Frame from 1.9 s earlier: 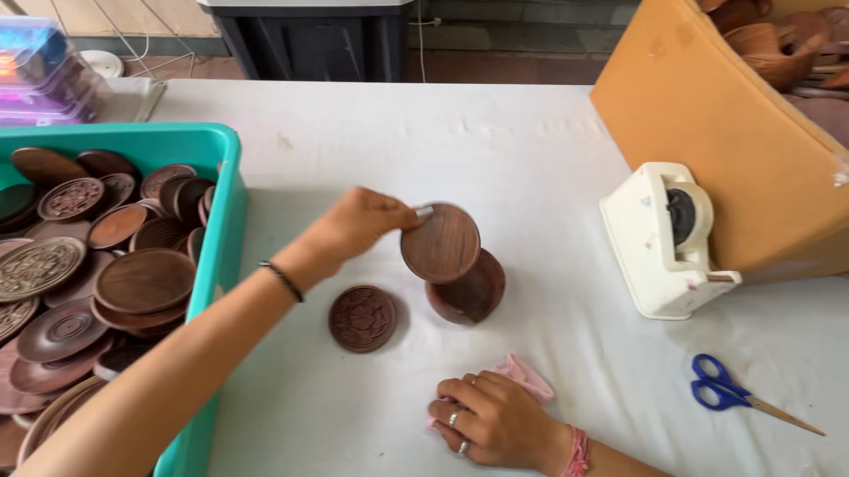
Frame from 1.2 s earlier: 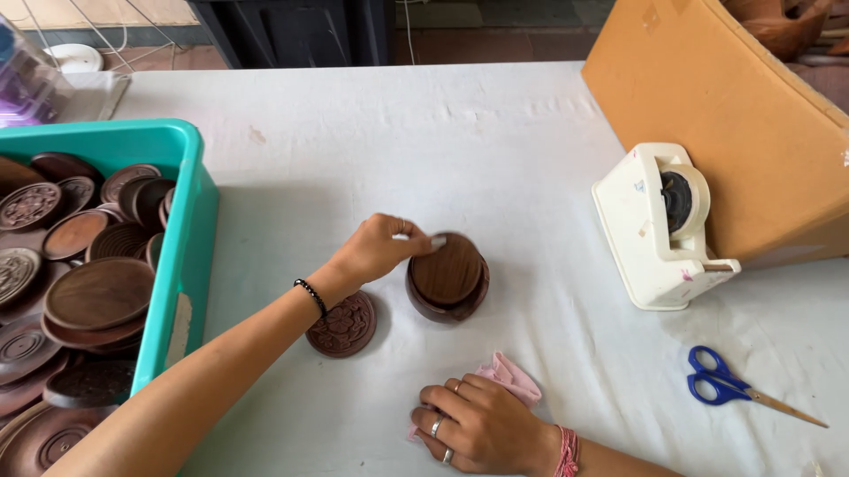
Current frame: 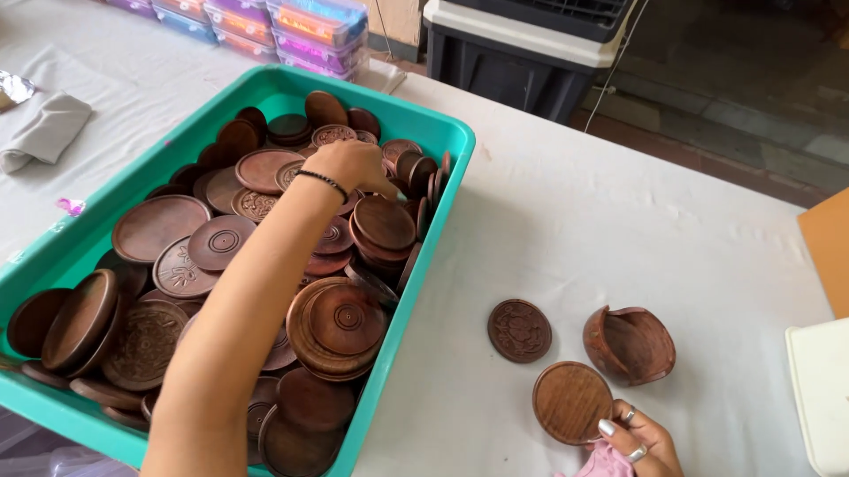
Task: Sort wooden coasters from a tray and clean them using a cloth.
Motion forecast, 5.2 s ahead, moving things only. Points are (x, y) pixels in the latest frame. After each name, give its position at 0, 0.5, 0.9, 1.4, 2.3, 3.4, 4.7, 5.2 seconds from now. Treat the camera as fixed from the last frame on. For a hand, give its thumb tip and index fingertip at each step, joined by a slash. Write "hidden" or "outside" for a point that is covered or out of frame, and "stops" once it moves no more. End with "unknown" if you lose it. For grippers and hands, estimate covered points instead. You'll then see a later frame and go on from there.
plain brown wooden coaster: (573, 401) (571, 411) (567, 413) (563, 413) (564, 447) (570, 425) (562, 421) (563, 422)
plain dark rimmed coaster: (385, 221) (336, 136) (322, 144) (367, 132) (593, 392) (592, 424) (582, 426) (583, 427)
small red ringed coaster: (319, 248) (319, 248) (319, 248) (319, 248) (319, 248) (319, 248) (319, 248) (359, 226)
pale floral carved coaster: (305, 181) (305, 181) (305, 181) (305, 181) (305, 181) hidden hidden (323, 135)
left hand: (394, 202)/(366, 183) (330, 108)/(310, 120) (304, 108)/(303, 97) (354, 126)/(353, 81) (608, 397)/(605, 354) (372, 212)/(354, 199) (336, 200)/(331, 159) (368, 217)/(336, 163)
right hand: (606, 428)/(594, 420) (606, 431)/(593, 421) (602, 433)/(592, 426) (598, 434)/(590, 428) (586, 448)/(581, 415) (611, 424)/(596, 399) (603, 425)/(589, 404) (605, 427)/(591, 404)

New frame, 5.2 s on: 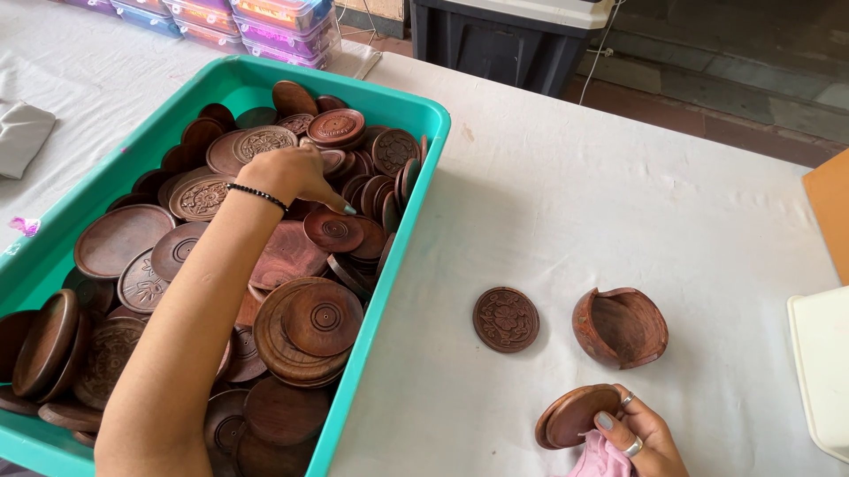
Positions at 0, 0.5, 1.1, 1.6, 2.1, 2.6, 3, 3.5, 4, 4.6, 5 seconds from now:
pink cloth: (600, 458) (599, 457) (598, 462) (598, 464) (590, 465) (588, 468) (589, 469) (589, 468) (591, 466) (594, 476) (596, 472)
brown bullseye coaster: (324, 319) (324, 319) (324, 319) (324, 319) (324, 319) (324, 319) (324, 319) (324, 319) (324, 319) (329, 316) (305, 158)
large tan floral coaster: hidden hidden hidden hidden hidden hidden hidden hidden hidden (274, 432) (282, 279)
small red ringed coaster: (333, 229) (358, 236) (358, 236) (358, 236) (358, 236) (358, 236) (358, 236) (358, 236) (358, 236) (358, 236) hidden
small purplish ringed coaster: hidden hidden hidden hidden (291, 216) (268, 210) (268, 210) (268, 210) (268, 210) (268, 210) hidden
pale floral carved coaster: (265, 143) (247, 133) stops
dark maroon coaster: hidden hidden hidden hidden hidden (305, 174) (346, 125) (383, 197) stops
left hand: (343, 219)/(306, 162) (368, 201)/(359, 152) (325, 168)/(324, 147) (344, 175)/(362, 154) (334, 153)/(325, 145) (310, 151)/(313, 112) (339, 114)/(329, 84) (339, 173)/(320, 160) (345, 181)/(322, 174) (302, 378)/(335, 270) (318, 203)/(277, 137)

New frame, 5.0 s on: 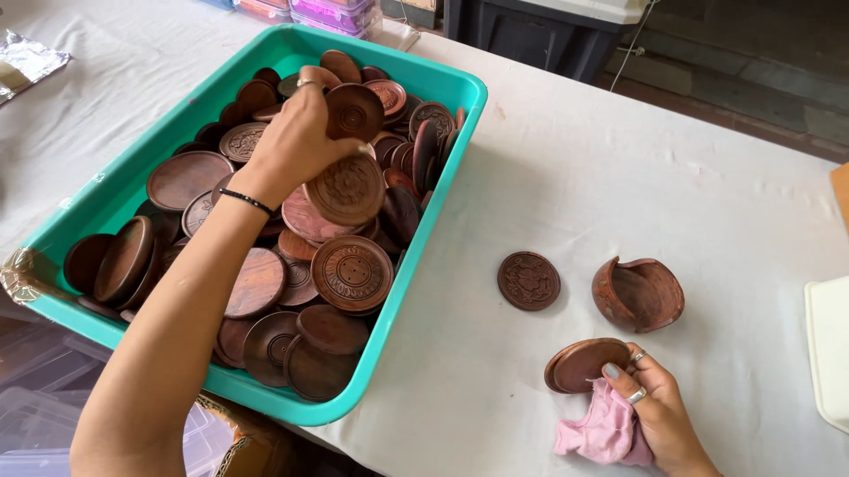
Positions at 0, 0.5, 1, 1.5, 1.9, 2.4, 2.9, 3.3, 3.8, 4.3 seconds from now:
olive-brown carved coaster: hidden hidden hidden hidden hidden hidden (348, 182) (348, 182) (348, 176) (336, 162)
large tan floral coaster: (345, 186) (335, 149) (335, 149) (335, 149) (335, 149) (324, 117) stops
orange-brown carved coaster: (352, 273) (354, 271) (370, 201) (362, 178) (355, 159) (370, 141) (384, 146) stops
large pinkish plain coaster: (310, 216) hidden hidden hidden hidden (322, 174) (299, 166) (288, 147) (302, 145) (305, 154)
left hand: (364, 150)/(333, 85) (345, 291)/(381, 205) (373, 230)/(387, 163) (355, 259)/(387, 186) (326, 255)/(360, 197) (345, 155)/(345, 121) (315, 255)/(311, 219) (331, 193)/(336, 165) (367, 201)/(337, 166) (331, 138)/(310, 159)

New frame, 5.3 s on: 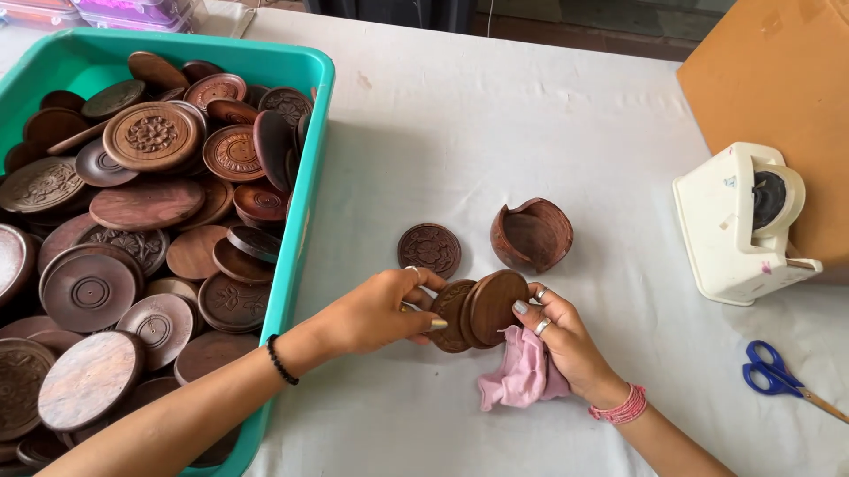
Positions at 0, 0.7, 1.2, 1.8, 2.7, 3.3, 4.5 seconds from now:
pink cloth: (521, 372) (510, 392) (530, 379) (527, 381) (526, 402) (509, 410) (580, 363)
plain brown wooden coaster: (480, 310) (482, 322) (508, 301) (501, 303) (496, 339) hidden hidden
plain dark rimmed coaster: (499, 306) (469, 326) (495, 311) (489, 311) hidden hidden (396, 315)
olive-brown carved coaster: (454, 315) (458, 325) (485, 318) (478, 318) (479, 322) (480, 326) (418, 325)
glossy dark ringed coaster: (89, 291) (89, 291) (89, 291) (135, 222) (476, 326) hidden (577, 281)
left hand: (438, 319)/(441, 291) (448, 337)/(460, 292) (120, 260)/(98, 217) (130, 201)/(130, 183) (463, 313)/(452, 285) (476, 387)/(497, 276) (392, 366)/(387, 283)
right hand: (517, 308)/(507, 300) (501, 323)/(482, 310) (528, 306)/(509, 308) (524, 309)/(506, 306) (516, 323)/(496, 312) (504, 339)/(480, 316) (597, 286)/(588, 287)

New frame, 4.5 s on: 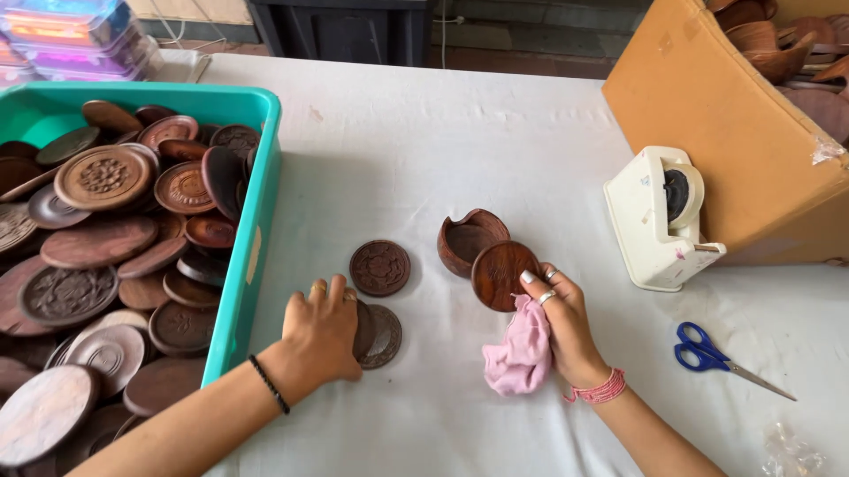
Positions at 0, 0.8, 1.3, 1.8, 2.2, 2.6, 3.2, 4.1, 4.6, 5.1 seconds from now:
pink cloth: (519, 351) (542, 339) (465, 291) (479, 306) (468, 304) (466, 322) (449, 357) (453, 344) (523, 335) (521, 360)
plain dark rimmed coaster: (356, 330) (320, 326) stops
glossy dark ringed coaster: (505, 276) (482, 315) (451, 327) (456, 316) (453, 317) (456, 341) (450, 342) (439, 344) (475, 290) (464, 294)
left hand: (350, 375)/(342, 298) (452, 280)/(504, 286) (433, 297)/(470, 295) (416, 283)/(477, 292) (415, 288)/(472, 287) (449, 305)/(478, 327) (435, 310)/(495, 302) (407, 300)/(478, 300) (451, 299)/(458, 306) (441, 285)/(444, 309)
right hand: (525, 279)/(519, 281) (542, 295)/(575, 270) (467, 325)/(450, 316) (484, 319)/(471, 296) (462, 321)/(462, 276) (460, 329)/(461, 286) (443, 383)/(430, 342) (446, 390)/(443, 331) (515, 301)/(523, 317) (494, 313)/(485, 306)

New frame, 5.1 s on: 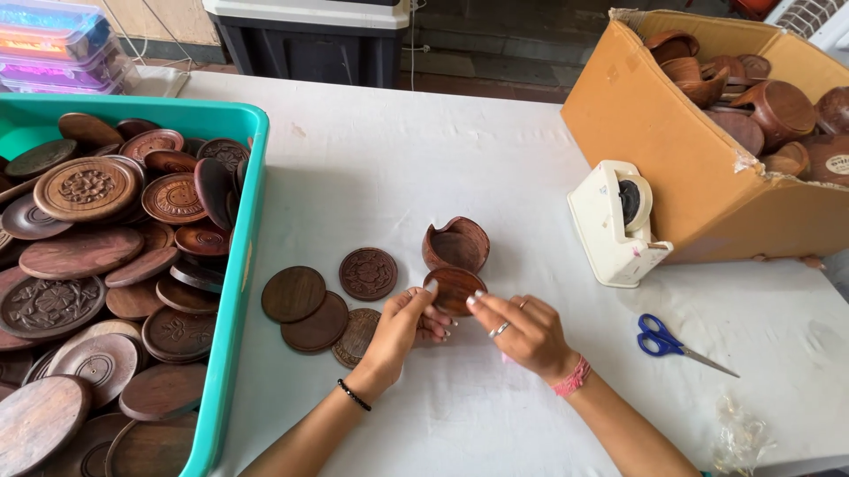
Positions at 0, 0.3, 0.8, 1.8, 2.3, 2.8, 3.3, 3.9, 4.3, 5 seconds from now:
pink cloth: (508, 352) (502, 308) (487, 305) (460, 299) (461, 300) (465, 316) (469, 326) (462, 305) (458, 310) hidden
plain brown wooden coaster: (293, 294) (293, 294) (293, 294) (293, 294) (295, 290) (438, 333) (449, 317) (433, 316) (435, 323) (450, 266)
glossy dark ringed coaster: (454, 291) (464, 244) (455, 247) (456, 248) (456, 248) (456, 248) (456, 248) (456, 248) (456, 248) hidden
left hand: (431, 284)/(433, 308) (392, 270)/(420, 280) (340, 240)/(358, 245) (371, 267)/(340, 245) (334, 291)/(299, 270) (435, 303)/(468, 304) (430, 294)/(471, 299) (399, 280)/(456, 281) (418, 295)/(454, 285) (360, 259)/(420, 265)
right hand: (481, 309)/(473, 302) (478, 262)/(481, 259) (475, 276)/(464, 266) (477, 313)/(467, 303) (480, 313)/(467, 303) (445, 359)/(434, 326) (466, 319)/(467, 277) (457, 349)/(450, 303) (464, 327)/(451, 284) (484, 294)/(480, 284)

